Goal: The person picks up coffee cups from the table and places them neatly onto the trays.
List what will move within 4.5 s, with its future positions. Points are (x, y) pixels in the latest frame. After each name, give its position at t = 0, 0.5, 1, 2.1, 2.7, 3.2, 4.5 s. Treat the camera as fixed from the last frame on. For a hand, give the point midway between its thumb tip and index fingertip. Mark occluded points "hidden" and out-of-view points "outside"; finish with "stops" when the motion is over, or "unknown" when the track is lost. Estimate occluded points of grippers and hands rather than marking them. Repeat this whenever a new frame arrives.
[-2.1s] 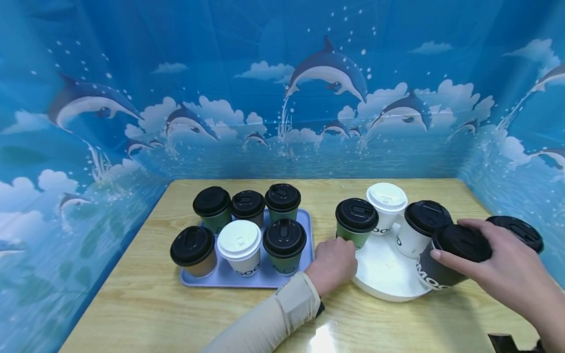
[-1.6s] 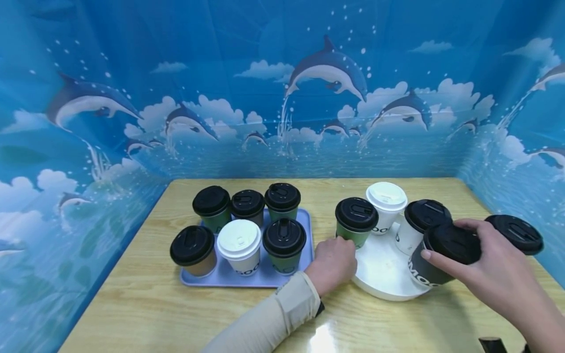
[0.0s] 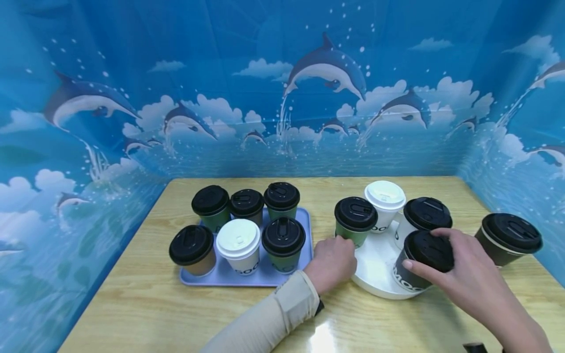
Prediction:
gray coffee cup with black lid: (421, 260) (424, 261) (431, 245) stops
black coffee cup with black lid: (505, 240) (505, 240) (505, 240) (497, 242) (503, 242) (506, 247) (516, 266)
left hand: (346, 258) (346, 260) (354, 271) (370, 295) stops
right hand: (421, 247) (425, 250) (487, 223) (512, 231) (514, 233) (515, 237) (524, 253)

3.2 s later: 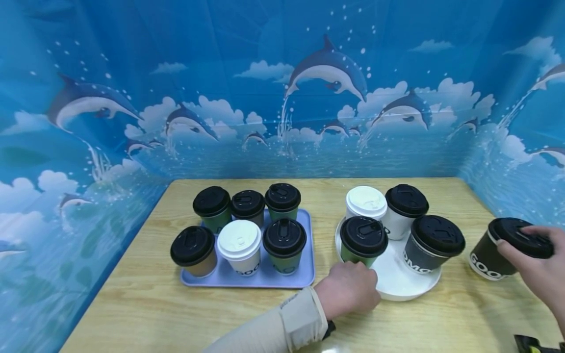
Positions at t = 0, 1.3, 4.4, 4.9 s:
black coffee cup with black lid: (508, 248) (516, 267) hidden hidden
right hand: (517, 239) (526, 254) unknown

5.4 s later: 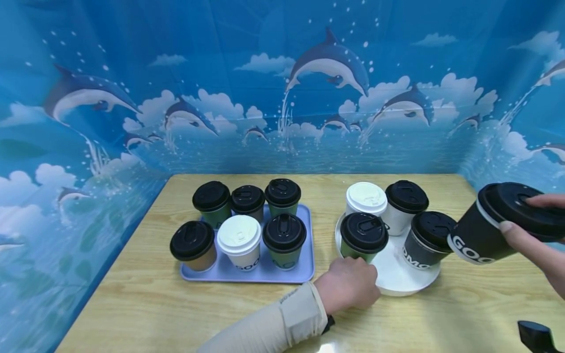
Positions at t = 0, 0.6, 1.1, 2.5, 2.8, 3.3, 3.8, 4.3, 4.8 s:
black coffee cup with black lid: (501, 224) (461, 227) (437, 239) (414, 255) (412, 255) (408, 258) (412, 260) (402, 255) (405, 258)
right hand: (522, 206) (478, 214) (448, 229) (414, 251) (413, 250) (409, 255) (414, 261) (406, 258) (403, 255)

